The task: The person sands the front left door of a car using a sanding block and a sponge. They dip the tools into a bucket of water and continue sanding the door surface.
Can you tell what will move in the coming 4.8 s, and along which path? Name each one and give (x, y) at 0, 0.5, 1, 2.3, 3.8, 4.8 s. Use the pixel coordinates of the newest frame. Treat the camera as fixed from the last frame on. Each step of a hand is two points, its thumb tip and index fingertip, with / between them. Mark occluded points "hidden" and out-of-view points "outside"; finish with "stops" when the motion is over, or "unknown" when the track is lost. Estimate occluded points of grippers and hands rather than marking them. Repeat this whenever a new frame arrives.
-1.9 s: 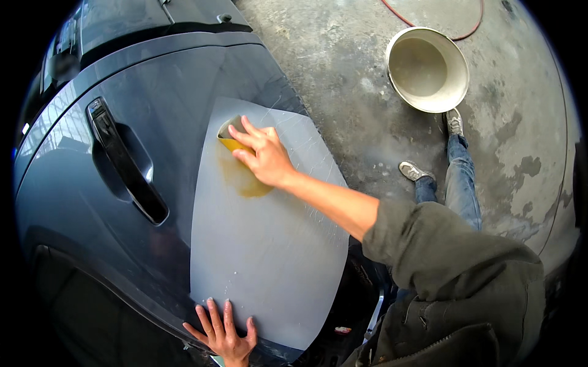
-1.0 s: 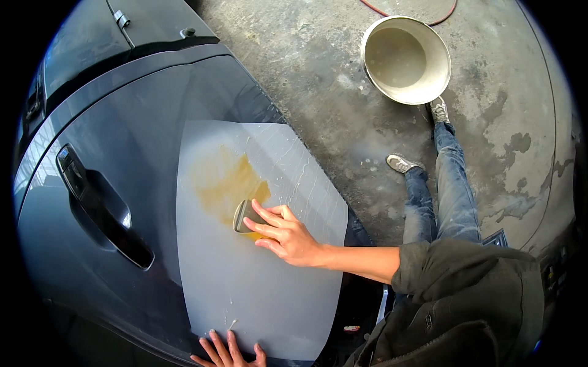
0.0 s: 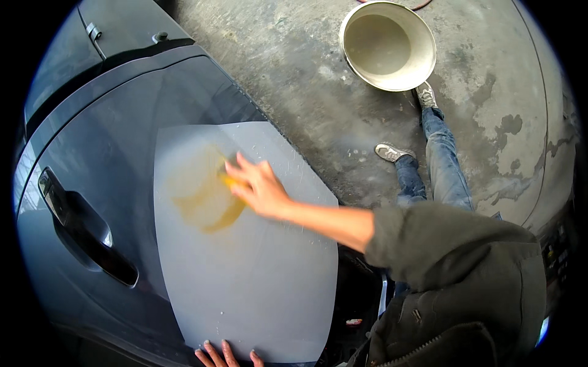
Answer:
yellow sanding block with sandpaper: (234, 176) (248, 224) (242, 188) (250, 186) (233, 198) (242, 200)
right hand: (234, 190)/(228, 166) (253, 235)/(239, 213) (248, 205)/(239, 183) (253, 203)/(245, 181) (244, 222)/(229, 204) (250, 219)/(235, 202)

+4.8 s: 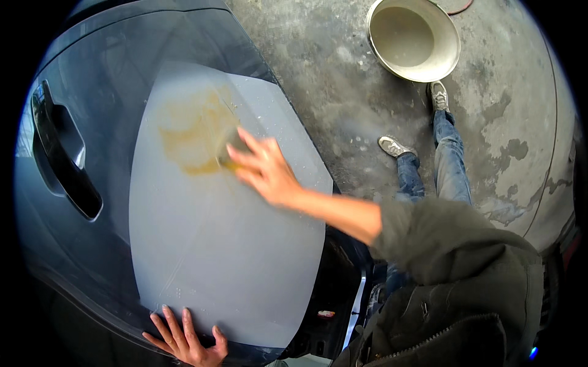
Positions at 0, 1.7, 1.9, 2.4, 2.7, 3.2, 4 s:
yellow sanding block with sandpaper: (235, 153) (152, 161) (158, 161) (195, 185) (181, 146) (210, 201) (227, 185)
right hand: (240, 176)/(228, 153) (182, 208)/(158, 183) (182, 204)/(158, 177) (198, 199)/(180, 174) (199, 181)/(178, 156) (212, 209)/(191, 188) (230, 204)/(215, 183)

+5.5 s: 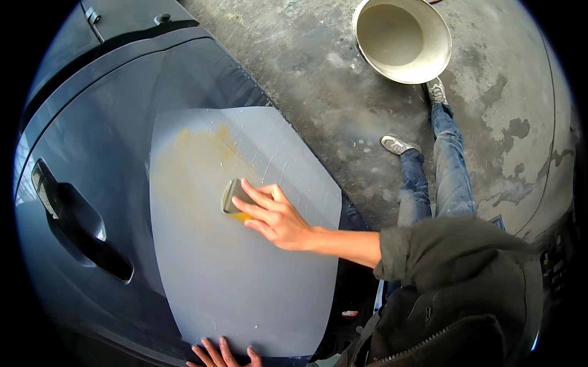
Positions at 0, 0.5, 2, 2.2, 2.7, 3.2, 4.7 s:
yellow sanding block with sandpaper: (239, 201) (221, 156) (222, 145) (266, 209) (253, 194) (223, 170) (173, 156)
right hand: (239, 213)/(229, 190) (230, 186)/(220, 161) (238, 181)/(225, 160) (272, 229)/(258, 213) (256, 210)/(244, 192) (239, 207)/(225, 185) (194, 195)/(176, 171)

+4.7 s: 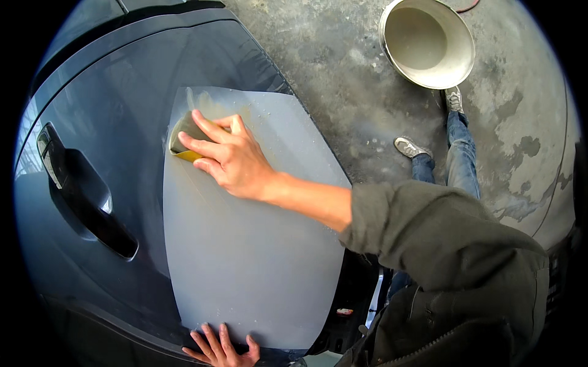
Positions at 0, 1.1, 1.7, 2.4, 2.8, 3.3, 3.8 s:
yellow sanding block with sandpaper: (188, 139) (306, 232) (415, 57) (421, 49) (258, 230) (377, 42) (419, 76)
left hand: (250, 336)/(223, 325) (235, 251)/(199, 220) (331, 223)/(318, 200) (384, 197)/(373, 186) (311, 199)/(297, 185) (212, 193)/(163, 181) (276, 230)/(253, 207)
right hand: (207, 181)/(191, 155) (319, 243)/(300, 227) (420, 64)/(415, 45) (427, 53)/(419, 53) (303, 207)/(272, 228) (399, 74)/(354, 46) (419, 71)/(399, 33)

